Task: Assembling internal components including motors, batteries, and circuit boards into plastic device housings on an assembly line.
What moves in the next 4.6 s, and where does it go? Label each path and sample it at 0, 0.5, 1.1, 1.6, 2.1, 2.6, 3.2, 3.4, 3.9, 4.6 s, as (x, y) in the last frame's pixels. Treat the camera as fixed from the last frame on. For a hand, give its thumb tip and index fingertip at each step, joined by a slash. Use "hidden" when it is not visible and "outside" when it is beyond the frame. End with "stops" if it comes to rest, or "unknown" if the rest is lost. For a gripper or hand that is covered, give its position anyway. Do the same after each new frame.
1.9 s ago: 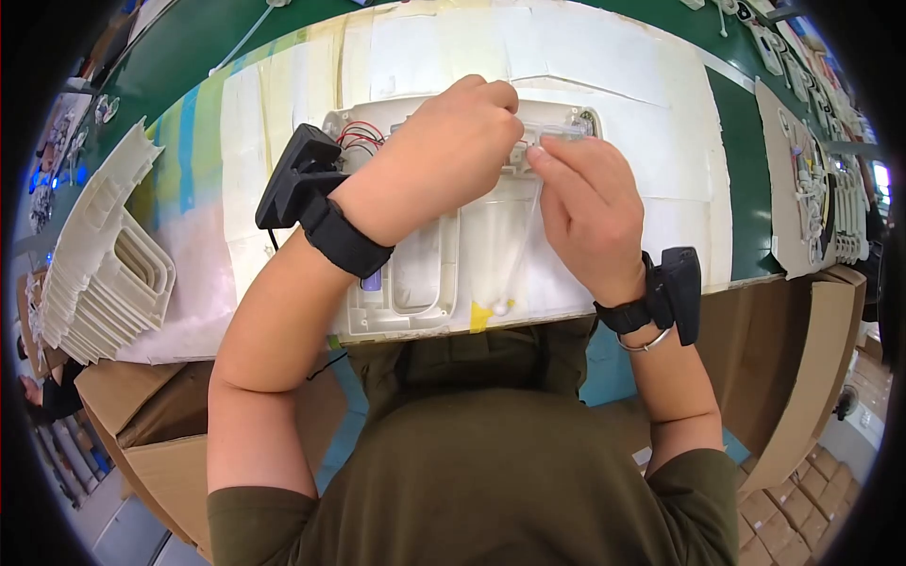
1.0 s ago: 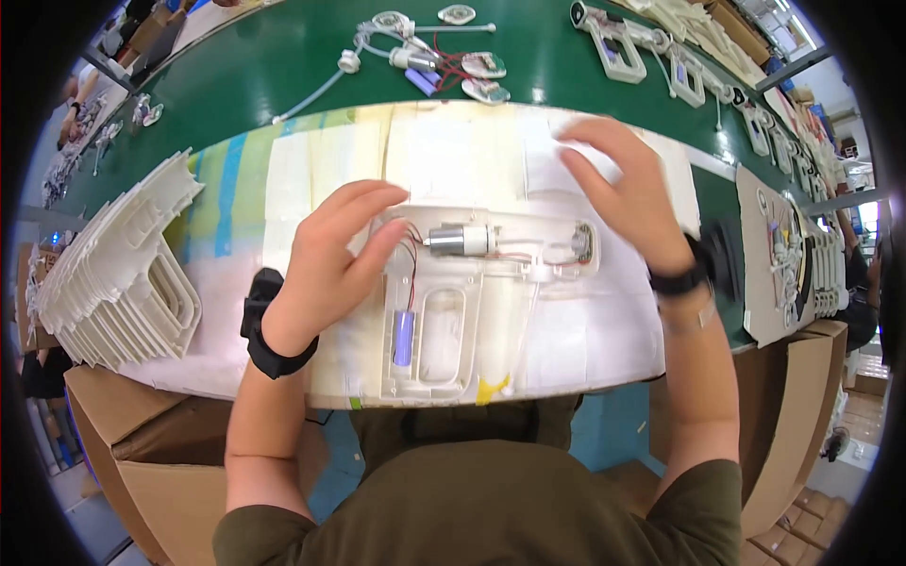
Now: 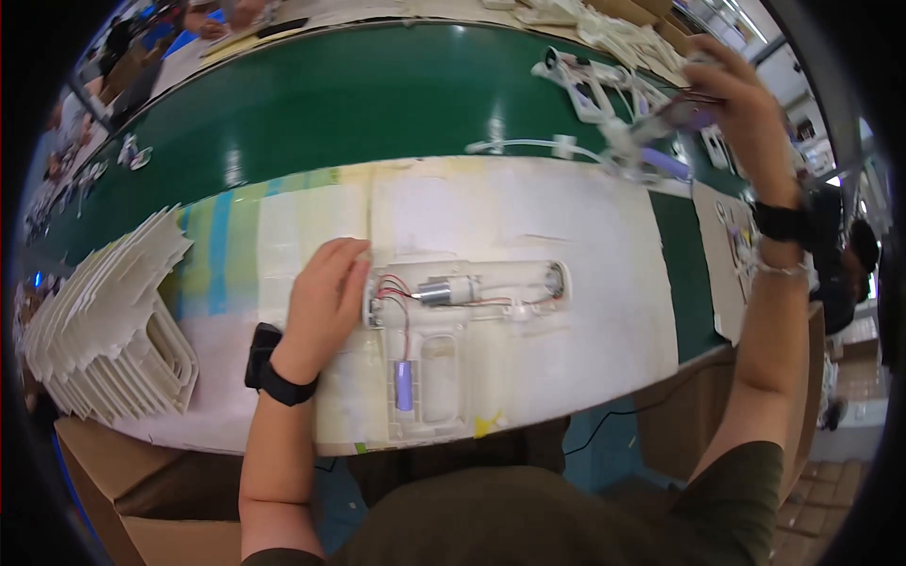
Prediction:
white plastic housing shell: (446, 314) (441, 308) (432, 323) (433, 313) (433, 312) (449, 316) (473, 245) (464, 105) (519, 65) (519, 65)
wired motor, battery and circuit board assembly: (444, 291) (444, 291) (442, 289) (435, 285) (446, 285) (464, 289) (486, 222) (452, 90) (513, 55) (513, 55)
wired motor, battery and circuit board assembly: (654, 141) (649, 257) (631, 258) stops
wired motor, battery and circuit board assembly: (665, 125) (657, 248) (647, 246) stops
left hand: (361, 264)/(367, 245) (347, 255)/(353, 241) (428, 306)/(427, 259) (416, 301)/(400, 283) (411, 293)/(397, 283) (439, 289)/(451, 230) (421, 331)/(382, 253) (400, 152)/(362, 107) (262, 122)/(240, 74) (357, 262)/(368, 183)
right hand: (715, 91)/(690, 66) (666, 217)/(650, 205) (484, 301)/(461, 271) (456, 288)/(446, 264) (461, 294)/(457, 268) (485, 317)/(487, 307) (510, 292)/(508, 271) (490, 318)/(486, 303) (486, 324)/(483, 313) (651, 238)/(651, 222)

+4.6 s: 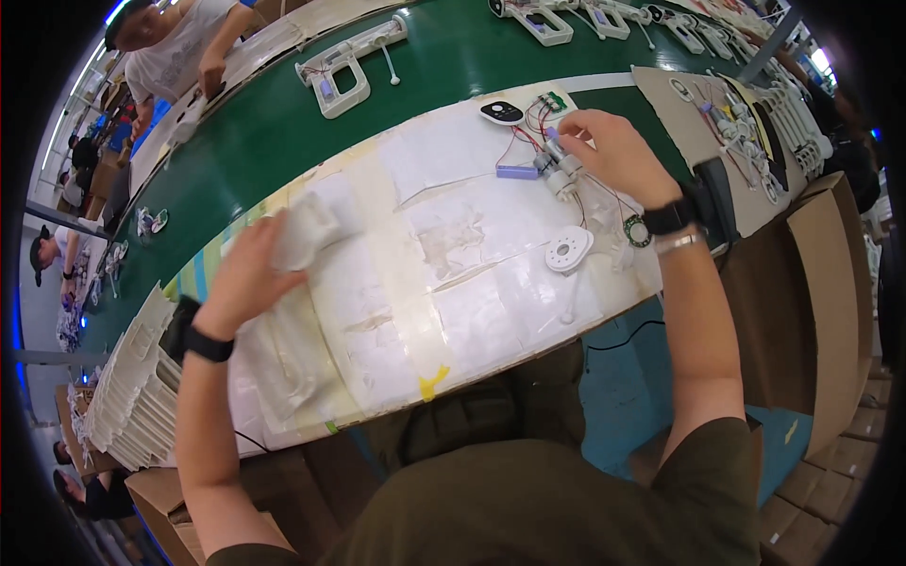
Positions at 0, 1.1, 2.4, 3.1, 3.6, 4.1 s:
wired motor, battery and circuit board assembly: (555, 173) (417, 68) (363, 278) (303, 291) (313, 277) (334, 284)
right hand: (564, 144)/(560, 128) (577, 100)/(566, 61) (372, 326)/(347, 274) (314, 335)/(293, 306) (317, 290)/(311, 263) (332, 292)/(329, 271)

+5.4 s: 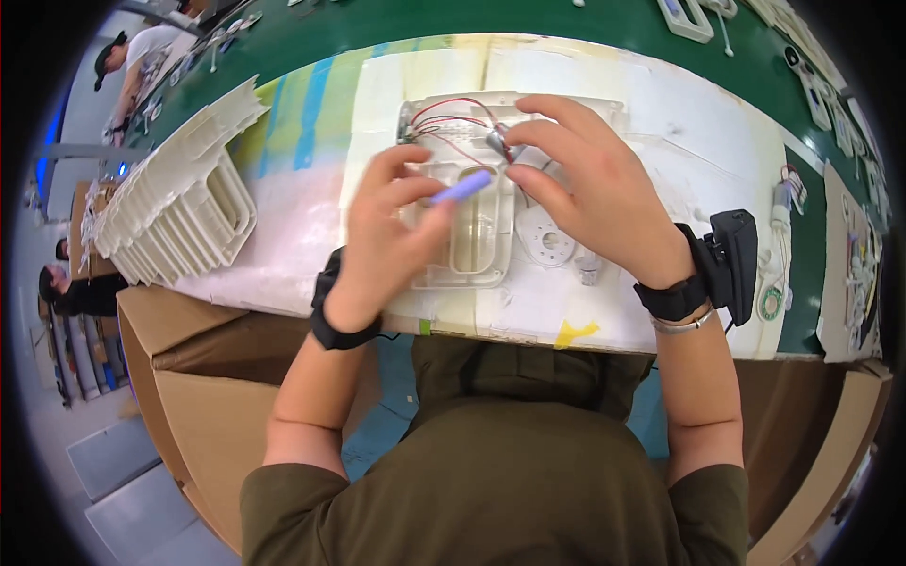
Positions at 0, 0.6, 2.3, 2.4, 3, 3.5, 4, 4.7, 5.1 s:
wired motor, battery and circuit board assembly: (501, 141) (483, 137) (445, 169) (446, 169) (442, 177) (445, 206) (445, 170) (447, 158) (510, 170)
left hand: (447, 207)/(443, 191) (406, 169)/(396, 139) (452, 231)/(447, 213) (451, 234)/(445, 220) (446, 233)/(434, 218) (458, 233)/(444, 212) (460, 231)/(461, 185) (461, 221)/(465, 176) (424, 239)/(424, 191)
right hand: (522, 175)/(520, 138) (465, 178)/(455, 85) (471, 159)/(467, 154) (468, 164)/(471, 166) (472, 158)/(461, 160) (457, 176)/(459, 171) (470, 157)/(468, 152) (477, 155)/(478, 149) (584, 268)/(609, 230)

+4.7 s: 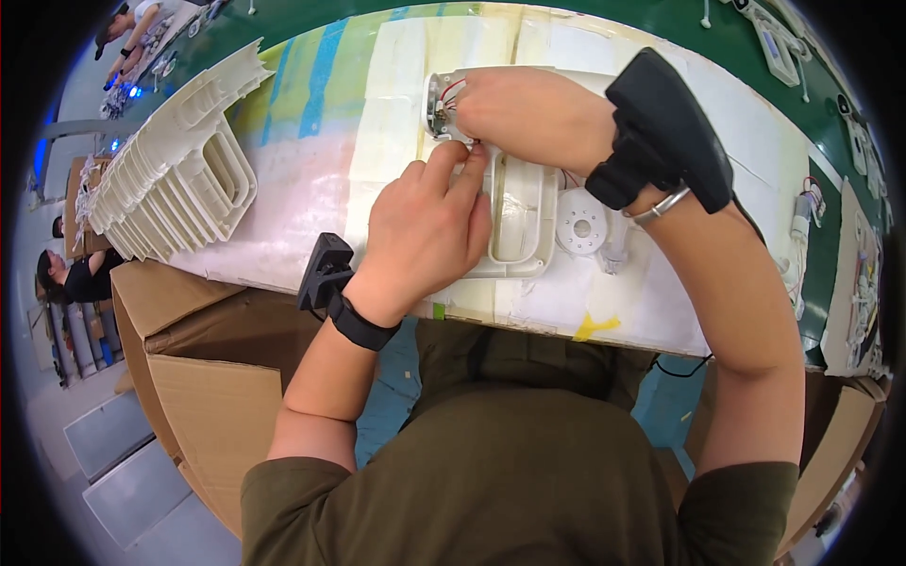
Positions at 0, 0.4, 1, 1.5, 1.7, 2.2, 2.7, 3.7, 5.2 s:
wired motor, battery and circuit board assembly: (460, 134) (533, 151) (502, 95) (646, 171) (668, 170) (663, 143) (521, 108) (513, 126) (591, 105)
white plastic housing shell: (517, 173) (517, 173) (517, 173) (517, 173) (517, 173) (517, 173) (517, 173) (517, 173) (518, 208)
left hand: (474, 202)/(479, 154) (435, 222)/(437, 170) (440, 1)/outside (620, 194)/(581, 186) (628, 190)/(596, 187) (632, 156)/(603, 157) (494, 170)/(490, 82) (509, 164)/(500, 100) (547, 139)/(552, 127)
right hand: (493, 132)/(493, 126) (603, 259)/(632, 222) (560, 246)/(565, 199) (669, 137)/(663, 151) (656, 178)/(669, 148) (664, 156)/(668, 109) (639, 100)/(657, 127) (538, 143)/(572, 126) (642, 109)/(623, 89)

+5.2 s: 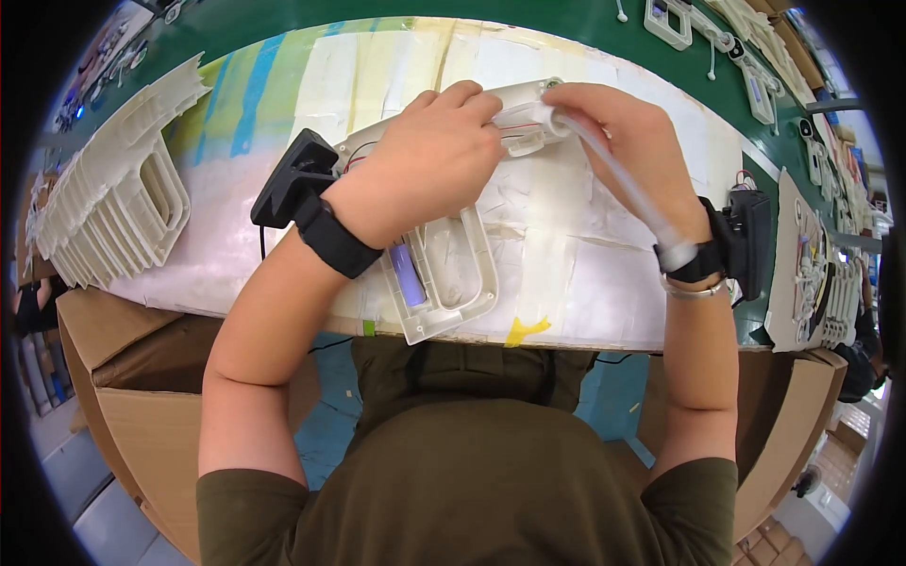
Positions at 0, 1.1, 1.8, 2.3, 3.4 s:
wired motor, battery and circuit board assembly: (521, 113) (471, 121) (476, 150) (478, 124) outside
white plastic housing shell: (446, 219) (438, 192) (450, 193) (474, 157) outside
left hand: (476, 148)/(482, 136) (418, 167)/(411, 157) (453, 156)/(468, 94) (469, 271)/(432, 167) (342, 71)/(311, 15)
right hand: (573, 115)/(554, 97) (494, 141)/(485, 107) (501, 196)/(507, 183) (515, 168)/(518, 151) outside

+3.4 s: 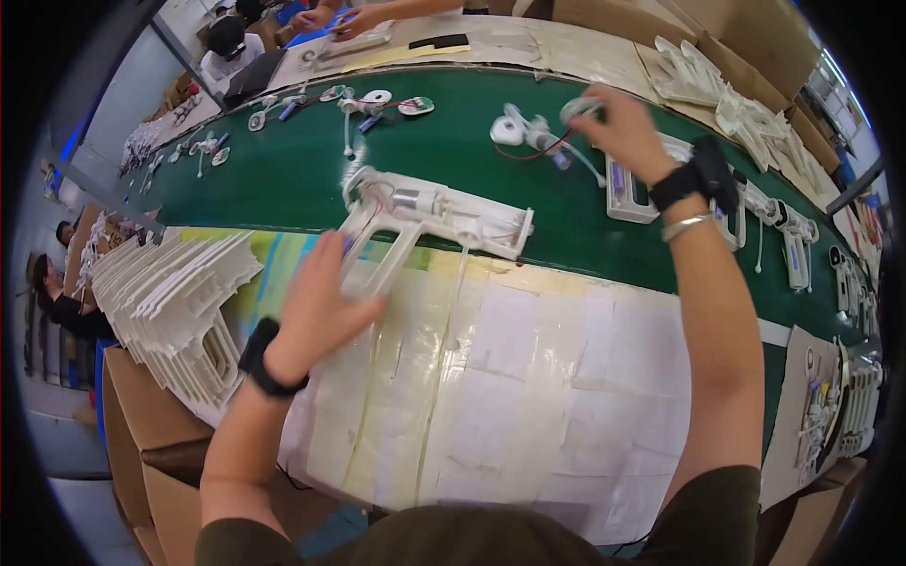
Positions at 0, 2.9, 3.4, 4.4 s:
wired motor, battery and circuit board assembly: (415, 200) (523, 197) stops
white plastic housing shell: (411, 224) (559, 265) stops
wired motor, battery and circuit board assembly: (545, 139) (677, 435) stops
wired motor, battery and circuit board assembly: (365, 109) (572, 476) (537, 399) (487, 385)
white plastic housing shell: hidden (405, 369) (408, 397) (408, 397)
left hand: (372, 298)/(343, 231) (437, 346)/(440, 338) (550, 494)/(532, 458) (454, 549)/(506, 520)
right hand: (574, 119)/(583, 99) (626, 515)/(608, 486) (535, 512)/(580, 434) (473, 522)/(488, 475)

